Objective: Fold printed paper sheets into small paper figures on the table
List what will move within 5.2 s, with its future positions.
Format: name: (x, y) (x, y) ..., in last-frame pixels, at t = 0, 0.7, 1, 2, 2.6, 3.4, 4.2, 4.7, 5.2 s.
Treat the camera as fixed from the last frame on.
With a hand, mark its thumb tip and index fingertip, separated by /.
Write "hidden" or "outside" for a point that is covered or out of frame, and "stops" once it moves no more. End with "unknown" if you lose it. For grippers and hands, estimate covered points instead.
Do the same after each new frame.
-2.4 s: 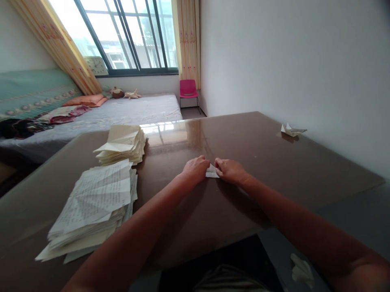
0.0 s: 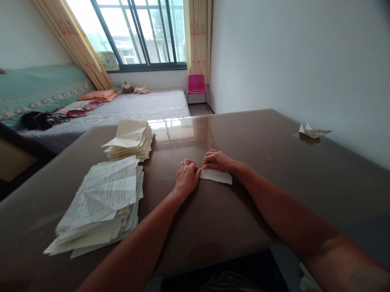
folded white printed paper: (215, 175) (209, 165) (210, 167) (210, 167) (210, 165) stops
left hand: (200, 170)/(199, 172) (196, 163)/(194, 157) (199, 180)/(195, 166) (202, 176)/(203, 178) (201, 166)/(196, 170) (202, 167)/(197, 170) (208, 176)/(215, 169) (209, 175)/(218, 168) (208, 177)/(213, 168)
right hand: (204, 168)/(204, 168) (222, 166)/(219, 164) (226, 167)/(221, 167) (225, 169)/(222, 170) (221, 164)/(223, 166) (221, 165)/(225, 167) (221, 165)/(224, 166) (224, 162)/(222, 159) (226, 174)/(219, 168)

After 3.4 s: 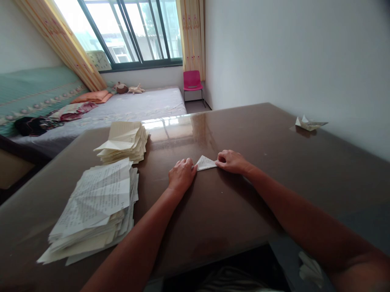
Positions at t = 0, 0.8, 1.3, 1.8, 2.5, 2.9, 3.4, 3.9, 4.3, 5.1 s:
left hand: (197, 166)/(192, 169) (204, 175)/(210, 168) (205, 174)/(213, 166) (204, 176)/(209, 167) (194, 179)/(194, 177) (192, 178)/(192, 179) (201, 167)/(203, 169) (210, 163)/(213, 160) (208, 161)/(209, 161) (215, 162)/(213, 164)
right hand: (217, 163)/(221, 164) (217, 163)/(220, 164) (219, 160)/(218, 156) (221, 172)/(215, 167) (225, 173)/(218, 166) (217, 164)/(221, 165) (216, 163)/(219, 163) stops

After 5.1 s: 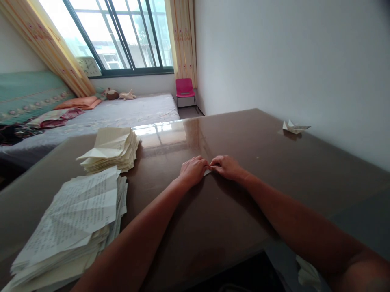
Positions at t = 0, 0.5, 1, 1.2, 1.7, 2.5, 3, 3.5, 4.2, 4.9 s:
folded white printed paper: (207, 172) (201, 168) (199, 167) (203, 170) (205, 176) (207, 178) (209, 179) (206, 175) (200, 165) (201, 172)
left hand: (209, 167)/(207, 169) (189, 162)/(184, 172) (191, 171)/(189, 173) (194, 174)/(192, 176) (191, 173)/(191, 170) (194, 172)/(194, 175) (193, 174)/(193, 177) (193, 173)/(192, 177) (194, 168)/(193, 173) (198, 176)/(200, 174)
right hand: (210, 168)/(211, 169) (214, 166)/(214, 168) (212, 168)/(213, 169) (205, 167)/(204, 158) (198, 172)/(197, 168) (195, 172)/(197, 173) (197, 172)/(199, 175) (200, 169)/(198, 165) (204, 169)/(201, 169) (198, 174)/(200, 169)

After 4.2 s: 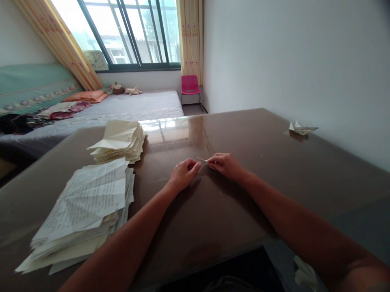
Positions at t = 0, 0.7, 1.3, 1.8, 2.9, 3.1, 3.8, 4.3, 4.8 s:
folded white printed paper: (205, 161) (206, 167) (205, 166) (203, 165) (206, 171) (205, 171) (206, 171) (205, 172) (205, 175)
left hand: (199, 163)/(198, 168) (203, 171)/(205, 169) (204, 168)/(205, 164) (201, 165)/(199, 166) (196, 171)/(198, 168) (196, 174)/(199, 170) (198, 174)/(200, 172) (201, 172)/(201, 172) (201, 172)/(201, 173)
right hand: (209, 165)/(206, 164) (203, 168)/(204, 164) (204, 166)/(204, 163) (205, 167)/(205, 159) (211, 166)/(210, 162) (214, 168)/(211, 163) (213, 171)/(206, 168) (212, 173)/(205, 173) (210, 175)/(210, 177)

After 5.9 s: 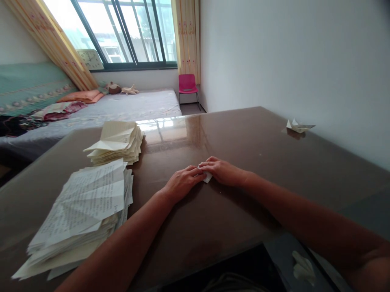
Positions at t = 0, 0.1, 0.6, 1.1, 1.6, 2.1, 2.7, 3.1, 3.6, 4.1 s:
left hand: (200, 181)/(208, 178) (199, 179)/(205, 176) (196, 177)/(198, 179) (190, 175)/(192, 172) (195, 179)/(203, 178) (200, 177)/(204, 176) (198, 171)/(198, 171) (198, 168)/(198, 168) (199, 169)/(201, 167) (198, 176)/(202, 174)
right hand: (209, 171)/(198, 171) (209, 173)/(197, 171) (211, 172)/(203, 168) (211, 171)/(203, 172) (213, 173)/(203, 172) (214, 176)/(207, 172) (209, 168)/(208, 171) (208, 167)/(209, 166) stops

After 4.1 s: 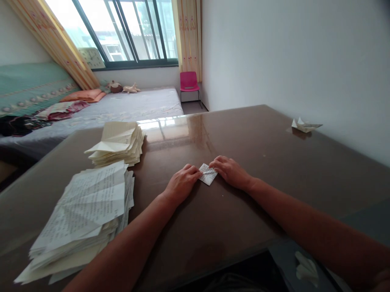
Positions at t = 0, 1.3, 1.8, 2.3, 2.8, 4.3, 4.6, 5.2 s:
folded white printed paper: (207, 174) (204, 174) (212, 182) (198, 166) (204, 170) stops
left hand: (200, 178)/(204, 176) (186, 173)/(192, 173) (192, 171)/(195, 172) (195, 171)/(196, 167) (201, 177)/(203, 175) (198, 174)/(201, 171) (197, 180)/(202, 173) (194, 181)/(200, 173)
right hand: (215, 170)/(209, 169) (202, 173)/(195, 170) (210, 172)/(209, 173) (205, 163)/(206, 164) (211, 179)/(206, 173) (206, 169)/(201, 169) (210, 173)/(199, 171) (222, 177)/(209, 170)

